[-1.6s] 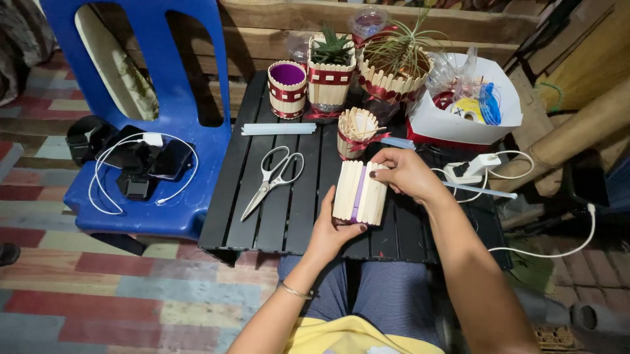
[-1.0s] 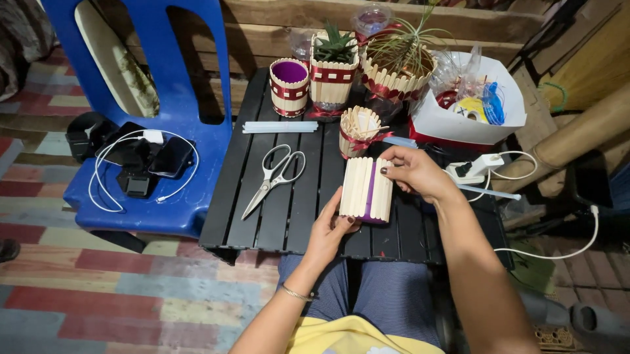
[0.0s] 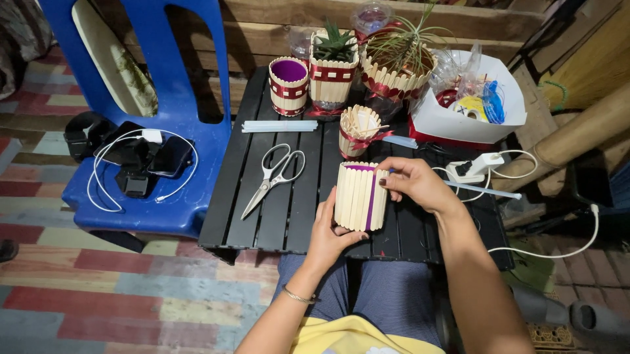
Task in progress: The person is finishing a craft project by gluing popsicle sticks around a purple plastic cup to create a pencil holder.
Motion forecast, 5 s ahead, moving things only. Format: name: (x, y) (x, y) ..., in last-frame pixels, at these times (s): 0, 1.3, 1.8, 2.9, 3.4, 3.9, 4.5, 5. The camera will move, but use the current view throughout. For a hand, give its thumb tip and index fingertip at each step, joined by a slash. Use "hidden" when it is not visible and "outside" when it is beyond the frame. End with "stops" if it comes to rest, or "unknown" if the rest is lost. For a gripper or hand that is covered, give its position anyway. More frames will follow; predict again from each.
purple cup covered in popsicle sticks: (361, 196) (347, 170) stops
wooden popsicle stick: hidden hidden hidden hidden (361, 109) (369, 106) (378, 103) (378, 99)
left hand: (367, 235)/(332, 188) (343, 225)/(322, 199) (341, 234)/(344, 237) (346, 235)/(348, 242) stops
right hand: (379, 180)/(373, 170) (360, 175)/(357, 178) (364, 106)/(356, 106) (359, 105)/(359, 108) (373, 93)/(366, 98) (356, 110)/(354, 114) (389, 77)/(387, 80) (390, 75)/(386, 76)

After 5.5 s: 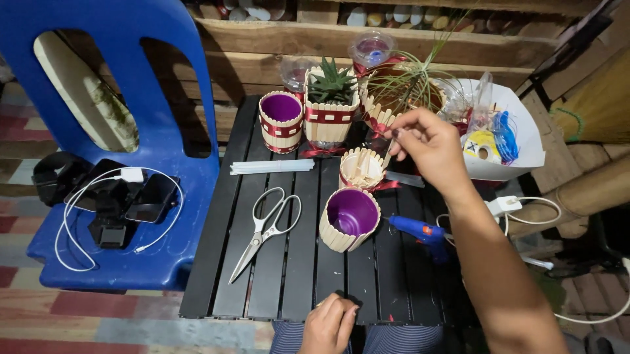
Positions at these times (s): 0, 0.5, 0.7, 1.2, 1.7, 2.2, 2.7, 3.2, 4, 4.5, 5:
purple cup covered in popsicle sticks: (348, 219) (348, 219) (348, 219) (349, 220) (356, 245) (354, 243) (355, 243) (352, 244) (351, 239) (356, 243) (358, 243)
wooden popsicle stick: (386, 160) (391, 223) (363, 254) (359, 243) (354, 234) (359, 244) (352, 243) (350, 244) (350, 242) (354, 252) (355, 251)
left hand: (353, 307)/(352, 313) (350, 296)/(325, 259) (348, 276)/(309, 210) (361, 258)/(329, 190) (356, 265)/(329, 202) (360, 265)/(323, 200) (357, 263)/(320, 198) (357, 260)/(321, 199) (362, 269)/(322, 201) (361, 275)/(322, 203) (361, 273)/(327, 203)
right hand: (398, 131)/(394, 129) (408, 188)/(402, 181) (369, 227)/(371, 227) (358, 225)/(356, 227) (356, 198)/(354, 189) (355, 215)/(352, 201) (350, 212)/(351, 198) (345, 249)/(342, 212) (350, 289)/(349, 212) (366, 239)/(354, 217) (364, 235)/(359, 227)

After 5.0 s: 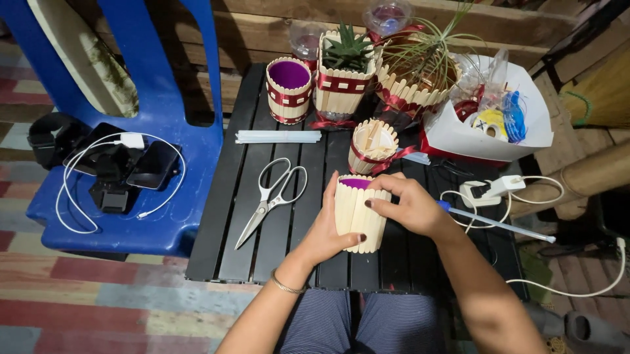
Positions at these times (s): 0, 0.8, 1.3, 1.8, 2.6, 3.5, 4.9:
right hand: (370, 204)/(366, 196) (373, 200)/(369, 190) (370, 195)/(369, 187) (373, 189)/(366, 184) (371, 189)/(365, 187) (375, 190)/(367, 186) (380, 237)/(378, 220)

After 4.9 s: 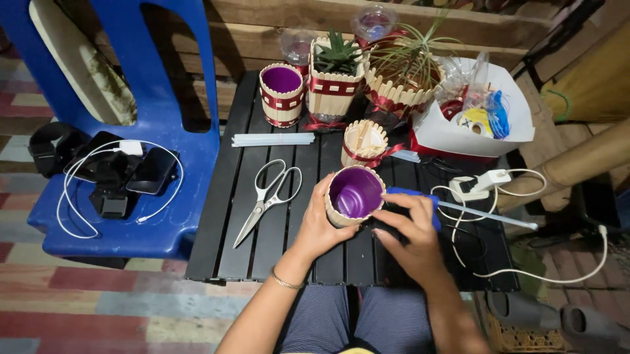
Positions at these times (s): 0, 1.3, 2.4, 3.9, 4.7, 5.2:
purple cup covered in popsicle sticks: (354, 197) (339, 193) (344, 195) stops
blue hot glue gun: (415, 199) (415, 199) (426, 209) (398, 216) stops
left hand: (360, 228)/(334, 172) (339, 196)/(318, 166) (347, 201)/(328, 168) stops
right hand: (374, 228)/(372, 212) (378, 244)/(379, 243) (425, 216)/(446, 200) (383, 220)/(402, 202) stops

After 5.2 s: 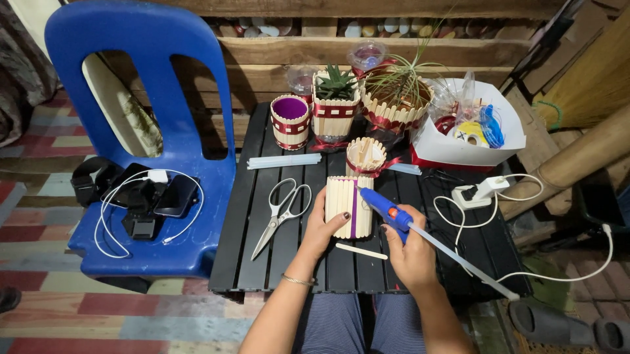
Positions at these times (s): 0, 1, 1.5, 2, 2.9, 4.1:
blue hot glue gun: (388, 211) (386, 218) (386, 215) (402, 211) (376, 219) (396, 234)
left hand: (352, 212)/(333, 182) (352, 211)/(332, 181) (352, 212)/(333, 182) (347, 207)/(332, 181) (344, 212)/(332, 185) (349, 227)/(327, 181)
right hand: (386, 226)/(401, 208) (384, 232)/(398, 214) (384, 230)/(398, 212) (390, 231)/(392, 219) (374, 238)/(381, 214) (388, 252)/(393, 235)

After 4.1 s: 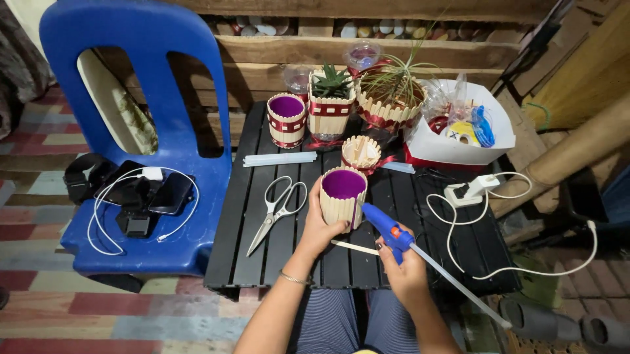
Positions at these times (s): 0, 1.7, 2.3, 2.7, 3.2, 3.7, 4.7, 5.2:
blue hot glue gun: (390, 230) (395, 242) (407, 239) (410, 235) (379, 220) (373, 211) (377, 201) (381, 205)
right hand: (382, 247)/(387, 231) (389, 259)/(399, 240) (396, 260)/(396, 249) (396, 257)/(389, 244) (375, 242)/(371, 231) (364, 226)/(369, 219) (371, 223)/(380, 222) (376, 225)/(379, 227)

